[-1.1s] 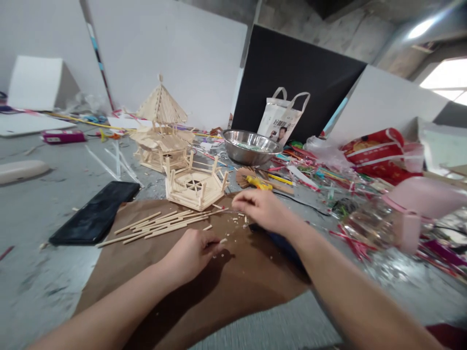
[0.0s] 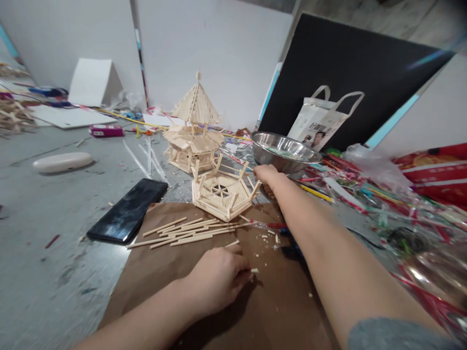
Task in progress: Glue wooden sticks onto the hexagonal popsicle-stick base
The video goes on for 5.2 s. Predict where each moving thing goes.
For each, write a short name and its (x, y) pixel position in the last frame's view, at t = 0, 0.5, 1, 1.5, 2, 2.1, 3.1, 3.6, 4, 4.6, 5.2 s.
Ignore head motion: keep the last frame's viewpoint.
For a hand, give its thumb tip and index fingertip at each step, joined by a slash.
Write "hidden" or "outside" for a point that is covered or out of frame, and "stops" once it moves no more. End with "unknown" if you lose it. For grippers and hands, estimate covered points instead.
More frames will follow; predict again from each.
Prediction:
short wooden stick: (254, 270) (225, 215) (244, 243) (247, 251) (247, 251) (247, 252) (247, 256) (245, 249) (245, 248) (249, 253) (244, 248)
short wooden stick: hidden (270, 221) (257, 255) (257, 261) (256, 262) (256, 263) (255, 266) (265, 257) (289, 244) (260, 261) (264, 253)
left hand: (252, 271)/(248, 280) (229, 220)/(227, 226) (256, 252)/(253, 258) (255, 260)/(256, 263) (253, 262)/(257, 265) (253, 263)/(257, 267) (255, 266)/(256, 272) (249, 256)/(254, 261) (253, 258)/(250, 261) (258, 264)/(254, 271) (255, 258)/(246, 264)
right hand: (257, 175)/(256, 174) (271, 212)/(268, 208) (258, 247)/(257, 241) (256, 254)/(257, 235) (254, 257)/(255, 234) (253, 257)/(255, 235) (253, 257)/(252, 238) (267, 244)/(269, 230) (291, 233)/(292, 221) (255, 256)/(257, 241) (266, 243)/(268, 232)

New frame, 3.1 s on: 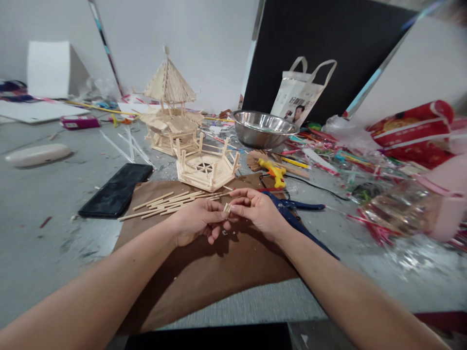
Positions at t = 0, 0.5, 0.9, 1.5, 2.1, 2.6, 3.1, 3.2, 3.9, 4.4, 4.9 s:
short wooden stick: (229, 209) (238, 203) (257, 190) (233, 205) (237, 200) (230, 188) (230, 189) (228, 191) (234, 210) (247, 223) (266, 231)
left hand: (232, 214)/(235, 220) (228, 209)/(234, 214) (231, 209)/(231, 214) (235, 212)/(235, 221) (232, 208)/(227, 217) (232, 209)/(228, 216) (231, 208)/(229, 214) (232, 210)/(230, 216) (235, 216)/(237, 223) (230, 206)/(225, 213) (229, 205)/(225, 212)
right hand: (230, 208)/(231, 196) (243, 197)/(245, 188) (261, 184)/(263, 177) (232, 207)/(236, 198) (242, 197)/(245, 189) (234, 188)/(234, 184) (234, 188)/(232, 189) (235, 195)/(231, 197) (233, 210)/(233, 211) (246, 217)/(246, 219) (286, 184)/(284, 185)

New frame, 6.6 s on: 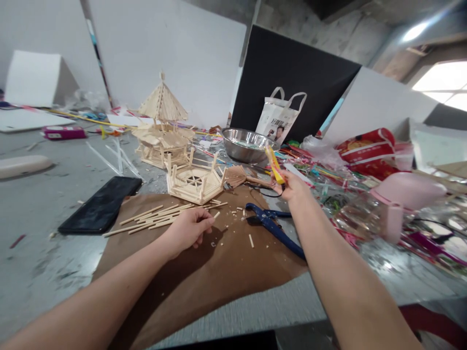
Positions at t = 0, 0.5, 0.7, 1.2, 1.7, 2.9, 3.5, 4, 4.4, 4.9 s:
yellow hot glue gun: (275, 167) (276, 171) (277, 172) (279, 178) (254, 198) (244, 203) (254, 188) (255, 175) (252, 179) (254, 182)
short wooden stick: (216, 216) (217, 214) (217, 214) (211, 209) (209, 205) (208, 202) (209, 204) (211, 206) stops
long red and clear plastic wrapper: (281, 181) (291, 197) (296, 205) (316, 238) (310, 283) (305, 287) (306, 284) (318, 271) (323, 274) (317, 293)
left hand: (219, 219)/(212, 227) (218, 219)/(212, 225) (217, 219)/(212, 225) (214, 213)/(210, 220) (212, 209)/(208, 216) (211, 206)/(208, 214) (212, 208)/(208, 215) (213, 211)/(209, 219) stops

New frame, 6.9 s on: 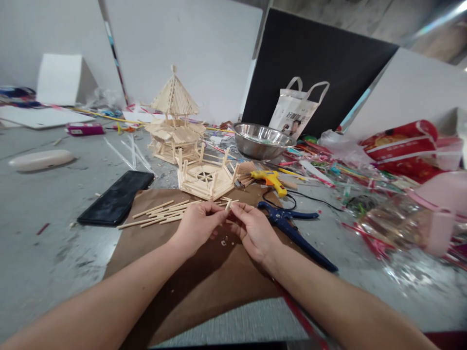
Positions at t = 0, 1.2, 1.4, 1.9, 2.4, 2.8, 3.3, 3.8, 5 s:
short wooden stick: (228, 206) (229, 207) (229, 208) (230, 208) (231, 217) (231, 226) (228, 229) stops
short wooden stick: (263, 243) (263, 243) (263, 243) (263, 243) (263, 243) (263, 243) (263, 243) (260, 242) (231, 211)
left hand: (232, 212)/(228, 217) (230, 213)/(231, 218) (231, 213)/(231, 220) (232, 214)/(231, 220) (227, 221)/(223, 231) (225, 228)/(223, 232) (225, 228)/(223, 232) (225, 230)/(224, 232) (228, 215)/(226, 226)
right hand: (232, 206)/(232, 207) (234, 205)/(232, 204) (234, 206)/(231, 206) (235, 206)/(232, 204) (257, 202)/(257, 202) (261, 215)/(261, 217) (259, 207)/(255, 207) (260, 245)/(265, 248) (278, 183)/(278, 181)

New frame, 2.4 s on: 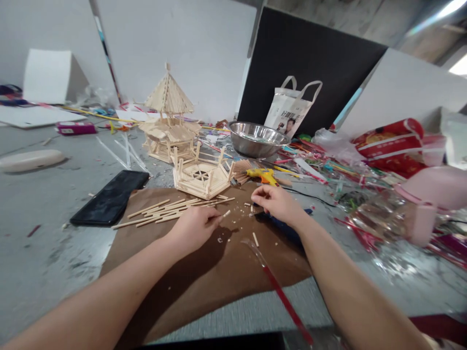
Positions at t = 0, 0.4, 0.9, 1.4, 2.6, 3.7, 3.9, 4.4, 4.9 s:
yellow hot glue gun: (263, 177) (263, 177) (263, 177) (263, 177) (263, 177) (268, 185) (266, 192) (260, 199) (259, 200)
short wooden stick: (226, 214) (227, 223) (224, 226) stops
short wooden stick: (255, 239) (255, 239) (255, 239) (254, 237) (226, 207) (218, 200) stops
left hand: (223, 218)/(219, 228) (221, 225)/(219, 229) (221, 225)/(220, 229) (221, 227)/(220, 230) (224, 212)/(222, 223) (219, 206)/(219, 215) stops
right hand: (253, 199)/(253, 199) (257, 211)/(257, 214) (254, 204)/(251, 205) (255, 240)/(261, 243) (273, 181)/(273, 179) (256, 202)/(253, 196) (256, 205)/(252, 201) (252, 211)/(252, 211) (252, 213)/(254, 214)

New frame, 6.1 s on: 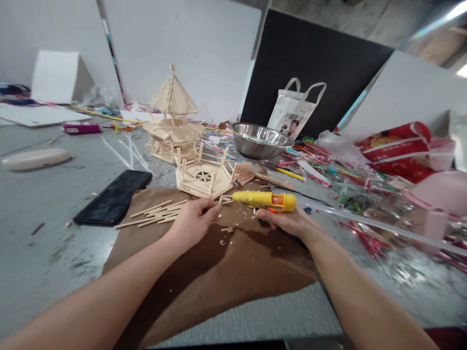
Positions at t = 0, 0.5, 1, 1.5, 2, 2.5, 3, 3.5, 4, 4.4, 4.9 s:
yellow hot glue gun: (266, 200) (283, 173) (258, 175) stops
right hand: (256, 213)/(265, 220) (277, 172)/(271, 177) (257, 164)/(261, 177) (251, 201)/(250, 202) (245, 201)/(248, 200) (239, 200)/(241, 200) (238, 201)/(241, 201) (240, 205)/(243, 206) (227, 195)/(228, 200) stops

